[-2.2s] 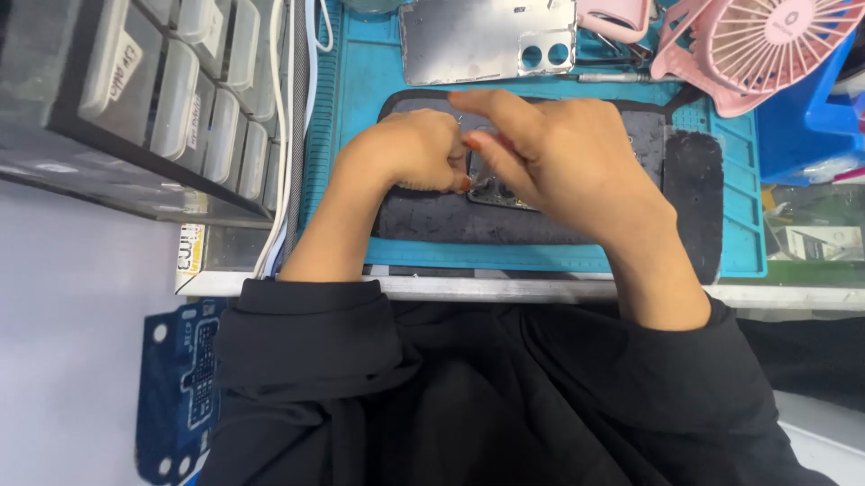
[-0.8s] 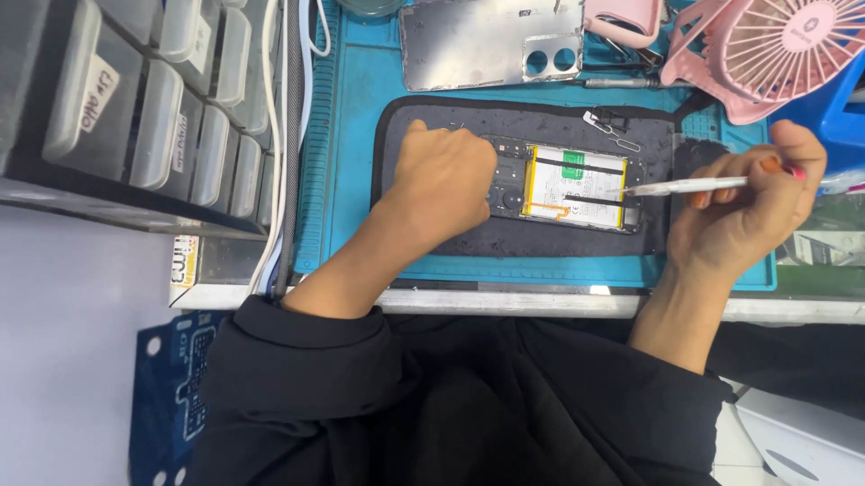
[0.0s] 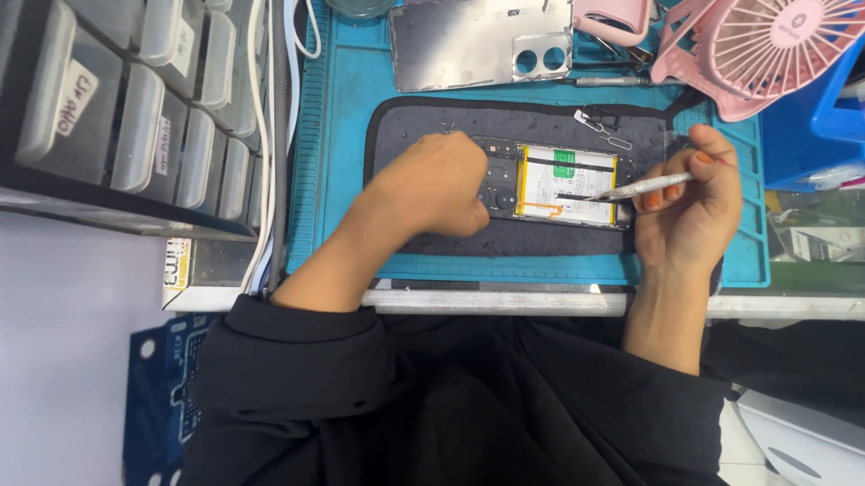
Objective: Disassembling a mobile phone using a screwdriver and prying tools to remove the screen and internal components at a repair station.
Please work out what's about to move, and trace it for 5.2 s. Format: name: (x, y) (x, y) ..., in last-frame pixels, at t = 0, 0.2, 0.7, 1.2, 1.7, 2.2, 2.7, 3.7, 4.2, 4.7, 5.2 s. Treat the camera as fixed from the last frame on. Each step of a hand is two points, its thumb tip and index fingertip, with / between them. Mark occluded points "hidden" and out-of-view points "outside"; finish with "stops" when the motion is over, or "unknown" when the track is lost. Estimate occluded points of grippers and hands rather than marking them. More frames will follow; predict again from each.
silver precision screwdriver with red cap: (653, 184) (653, 183) (649, 183) (649, 183) (644, 180) (644, 182) (631, 183) (645, 180) (678, 163) (641, 141) (624, 140)
opened phone with exposed battery: (547, 182) (547, 181) (547, 181) (547, 181) (547, 181) (547, 181) (547, 181) (547, 185) (508, 195) stops
left hand: (461, 206)/(442, 203) (427, 177)/(431, 190) (449, 206)/(468, 211) (470, 210)/(462, 209) (470, 209)/(460, 212) (455, 199)/(431, 193) (455, 154)/(430, 158) (557, 208)/(569, 145) (516, 246)/(544, 134) (517, 244)/(529, 166) (516, 243)/(531, 164)
right hand: (695, 158)/(695, 136) (694, 157)/(693, 135) (692, 159)/(690, 135) (687, 159)/(686, 138) (683, 158)/(682, 136) (683, 161)/(683, 136) (672, 159)/(671, 138) (675, 158)/(675, 139) (747, 141)/(740, 126) (689, 108)/(675, 95) (673, 110)/(653, 98)

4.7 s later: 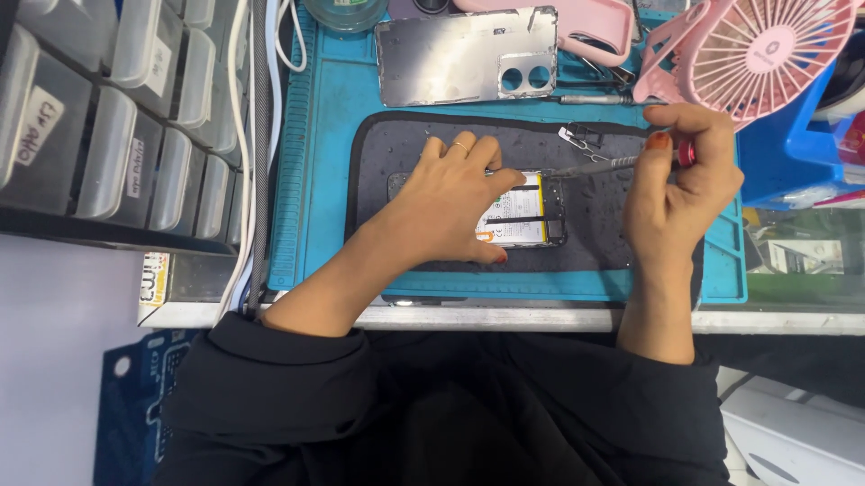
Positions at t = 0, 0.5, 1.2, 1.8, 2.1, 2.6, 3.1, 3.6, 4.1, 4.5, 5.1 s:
silver precision screwdriver with red cap: (622, 163) (606, 161) (606, 139) (596, 148) (616, 144) (629, 152) (609, 148) (603, 146) (603, 142) (611, 146) (603, 151)
left hand: (502, 259)/(515, 182) (501, 258)/(517, 181) (497, 260)/(516, 184) (495, 260)/(513, 182) (527, 212)/(523, 145) (466, 141)/(466, 156) (467, 142)/(468, 135) (500, 170)/(499, 165) (505, 185)/(505, 176) (508, 188)/(510, 176) (513, 195)/(521, 170)
right hand: (667, 133)/(654, 120) (653, 134)/(634, 122) (579, 135)/(607, 100) (618, 121)/(609, 106) (649, 114)/(646, 98) (668, 129)/(662, 107) (634, 118)/(635, 92) (624, 109)/(623, 78) (630, 137)/(617, 55) (632, 108)/(620, 96) (628, 126)/(602, 96)

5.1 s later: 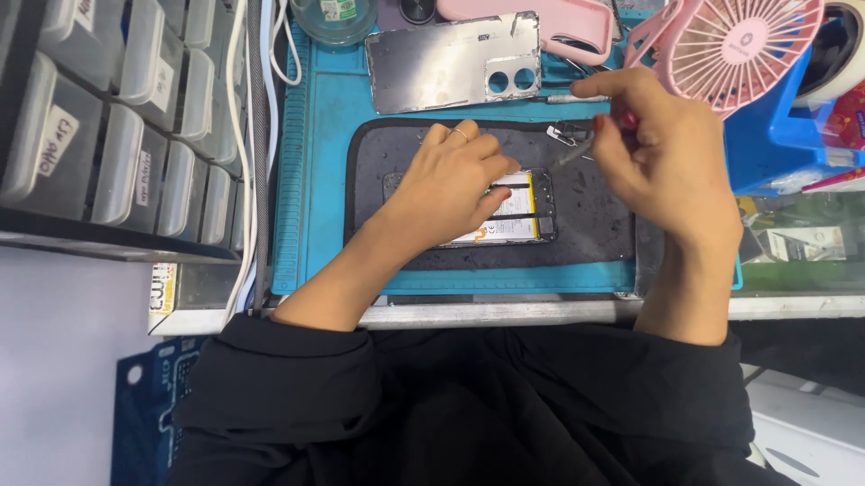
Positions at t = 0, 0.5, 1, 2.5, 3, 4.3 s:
silver precision screwdriver with red cap: (588, 144) (604, 158) (592, 164) (603, 160) (626, 156) (587, 157)
opened phone with exposed battery: (493, 216) (494, 218) (493, 220) (494, 219) (499, 221) (477, 209)
left hand: (506, 192)/(512, 168) (506, 202)/(513, 173) (506, 202)/(513, 174) (505, 202)/(511, 176) (533, 187)/(526, 183) (488, 163)/(458, 181)
right hand: (610, 119)/(583, 91) (635, 140)/(615, 113) (593, 128)/(606, 109) (623, 154)/(609, 112) (668, 121)/(668, 104) (622, 135)/(600, 103)

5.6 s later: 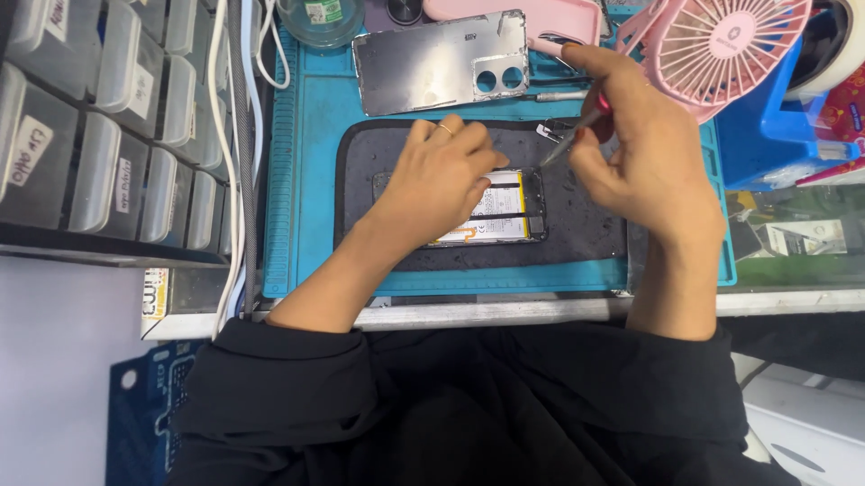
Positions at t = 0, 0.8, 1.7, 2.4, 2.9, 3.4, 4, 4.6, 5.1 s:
silver precision screwdriver with red cap: (570, 135) (610, 168) (603, 172) (593, 172) (585, 171) (592, 173) (585, 168) (589, 167) (609, 182)
opened phone with exposed battery: (476, 211) (490, 229) (460, 211) stops
left hand: (485, 181)/(501, 164) (533, 178)/(520, 179) (511, 170)/(519, 169) (519, 163)/(519, 169) (519, 177)/(522, 174) (514, 128)/(509, 142) (416, 145)/(410, 154) (509, 177)/(521, 184) (482, 155)/(464, 168)
right hand: (590, 136)/(569, 56) (640, 138)/(631, 112) (632, 142)/(619, 115) (619, 147)/(613, 105) (606, 148)/(600, 105) (601, 147)/(589, 115) (605, 161)/(590, 101) (605, 153)/(604, 102) (645, 153)/(628, 125)

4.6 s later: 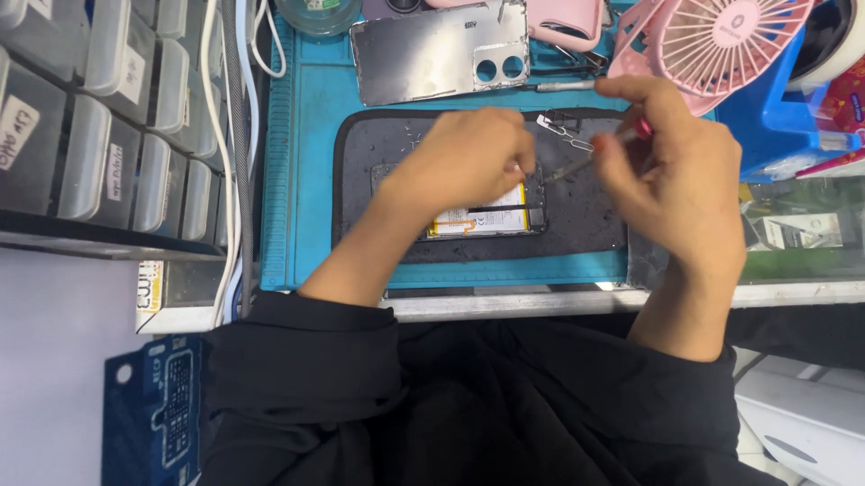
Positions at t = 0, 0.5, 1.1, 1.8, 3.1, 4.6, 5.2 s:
silver precision screwdriver with red cap: (592, 157) (612, 171) (591, 183) (587, 177) (615, 181) (623, 192) (615, 184)
left hand: (510, 168)/(522, 175) (483, 146)/(464, 159) (402, 134)/(407, 136) (478, 133)/(472, 144) (516, 181)/(520, 199) (524, 187)/(527, 192) (508, 184)/(508, 189)
right hand: (608, 142)/(607, 90) (648, 142)/(632, 113) (603, 164)/(594, 122) (598, 169)/(600, 131) (653, 160)/(637, 131) (664, 167)/(654, 149) (650, 165)/(637, 141)

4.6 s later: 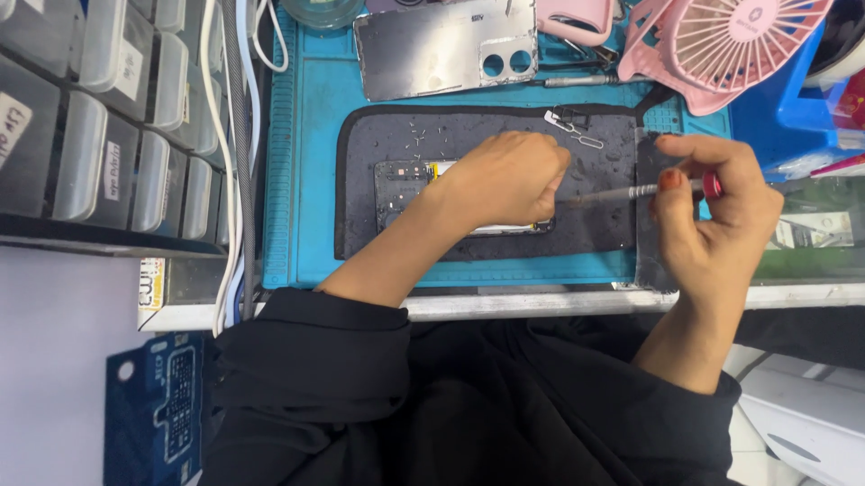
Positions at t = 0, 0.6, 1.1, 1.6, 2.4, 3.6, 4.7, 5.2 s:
silver precision screwdriver with red cap: (635, 192) (626, 184) (609, 177) (643, 200) (591, 215) (600, 209) (626, 210) (615, 210)
left hand: (532, 185)/(535, 191) (515, 182)/(515, 188) (523, 183)/(530, 187) (536, 189)/(537, 197) (421, 140)/(417, 142) (485, 228)/(471, 159) (515, 235)/(535, 205) (512, 233)/(533, 207)
right hand: (679, 167)/(669, 148) (663, 164)/(651, 140) (627, 148)/(626, 131) (664, 177)/(664, 159) (598, 180)/(602, 157) (619, 192)/(596, 157) (651, 189)/(648, 167) (640, 192)/(634, 169)

